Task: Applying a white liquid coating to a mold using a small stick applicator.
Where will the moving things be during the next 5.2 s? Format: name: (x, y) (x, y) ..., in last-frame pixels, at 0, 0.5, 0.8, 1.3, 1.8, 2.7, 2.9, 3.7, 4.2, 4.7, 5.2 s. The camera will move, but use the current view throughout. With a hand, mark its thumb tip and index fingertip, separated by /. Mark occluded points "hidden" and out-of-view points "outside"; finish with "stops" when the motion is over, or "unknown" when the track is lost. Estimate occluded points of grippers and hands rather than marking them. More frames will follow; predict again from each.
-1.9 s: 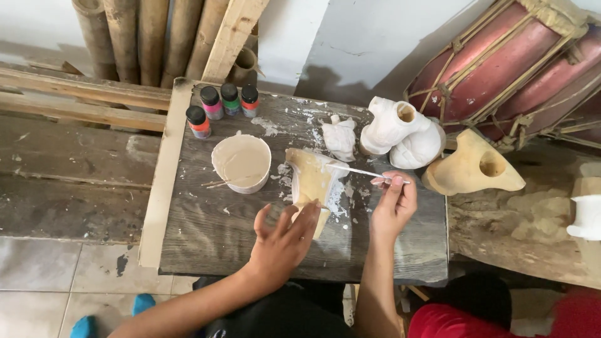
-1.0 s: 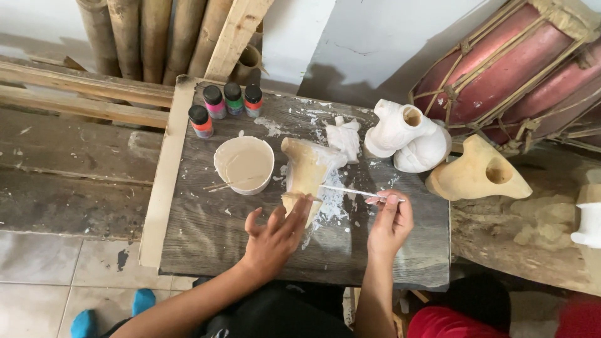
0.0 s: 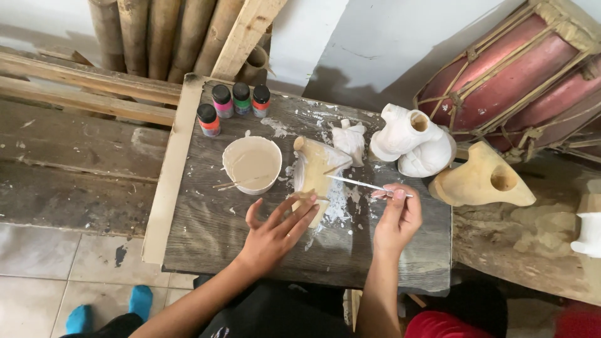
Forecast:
thin white stick applicator: (368, 186) (361, 192) (365, 187) (352, 174) (350, 187) (342, 188) (344, 184) (343, 185) (345, 179) (350, 185) (293, 160)
right hand: (404, 191)/(390, 191) (395, 193)/(378, 195) (394, 189)/(378, 192) (381, 169)/(376, 178) (370, 189)/(365, 189) (359, 195)/(354, 195) (360, 188)/(353, 187) (355, 191)/(354, 190) (363, 197)/(359, 189) (368, 204)/(371, 193) (307, 165)/(302, 158)

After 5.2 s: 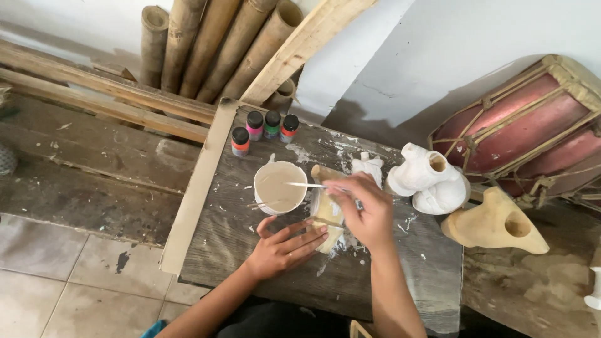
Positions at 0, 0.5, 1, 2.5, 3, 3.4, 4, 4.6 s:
thin white stick applicator: (319, 186) (289, 186) (328, 186) (371, 207) (364, 213) (360, 212) (362, 215) (377, 221)
tan torso mold partly coated white: (328, 207) (326, 228) (330, 203) stops
right hand: (332, 192)/(329, 185) (287, 186)/(286, 187) (359, 173)/(348, 176) (408, 209)/(394, 211) (398, 211)/(386, 214) (386, 208)/(374, 211) (394, 209)/(381, 212) (414, 214)/(399, 218)

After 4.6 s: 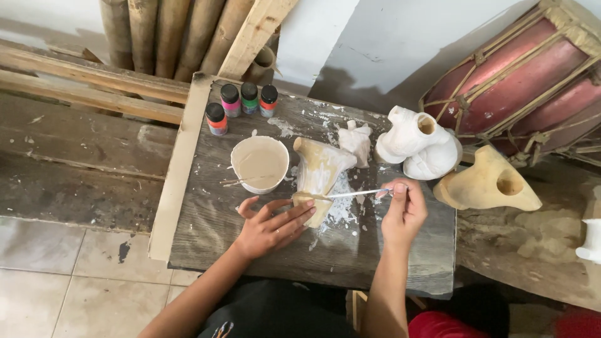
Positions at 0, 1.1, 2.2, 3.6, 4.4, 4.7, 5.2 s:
thin white stick applicator: (364, 192) (358, 183) (273, 151) (357, 177) (357, 156) (350, 176) (351, 161)
tan torso mold partly coated white: (317, 177) (311, 179) (306, 199) (313, 177) stops
right hand: (402, 182)/(387, 187) (402, 182)/(386, 183) (270, 151)/(274, 152) (397, 176)/(386, 177) (400, 161)/(389, 159) (393, 176)/(383, 176) (393, 164)/(381, 161)

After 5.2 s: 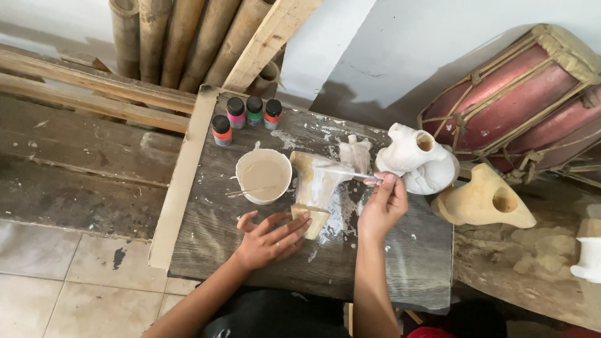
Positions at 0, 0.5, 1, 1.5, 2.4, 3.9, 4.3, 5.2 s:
thin white stick applicator: (351, 174) (350, 165) (350, 178) (349, 186) (349, 198) (366, 188) stops
right hand: (392, 178)/(381, 175) (394, 173)/(381, 172) (388, 188)/(374, 187) (382, 193)/(368, 193) (375, 201)/(360, 201) (400, 194)/(392, 192) stops

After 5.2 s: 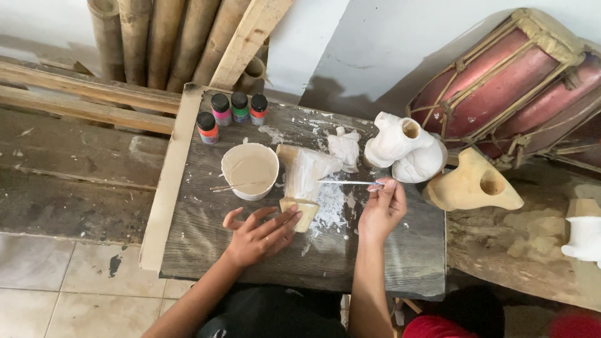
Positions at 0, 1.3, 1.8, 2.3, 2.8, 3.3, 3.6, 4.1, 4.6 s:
thin white stick applicator: (353, 183) (343, 191) (351, 195) (350, 197) (334, 195) (325, 195) (345, 200) (327, 192) (344, 199)
right hand: (393, 182)/(384, 182) (381, 185)/(372, 188) (389, 195)/(380, 196) (390, 194)/(379, 197) (374, 192)/(362, 193) (354, 187)/(341, 193) (379, 194)/(364, 199) (356, 183)/(342, 189) (379, 193)/(365, 198)

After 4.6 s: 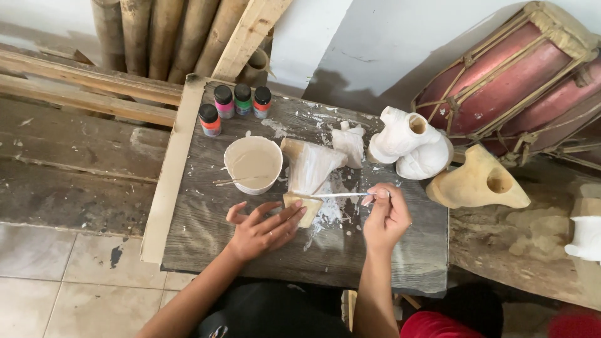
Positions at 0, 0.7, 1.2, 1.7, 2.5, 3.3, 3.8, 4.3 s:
thin white stick applicator: (349, 194) (342, 195) (362, 198) (279, 154) (281, 156) (343, 196) (345, 196) (350, 197)
tan torso mold partly coated white: (308, 176) (308, 176) (307, 177) (298, 184) (298, 181) (306, 176) stops
right hand: (386, 189)/(371, 193) (381, 188)/(366, 193) (403, 196)/(388, 197) (285, 152)/(277, 152) (304, 150)/(294, 151) (386, 191)/(376, 193) (392, 191)/(379, 192) (398, 195)/(385, 193)

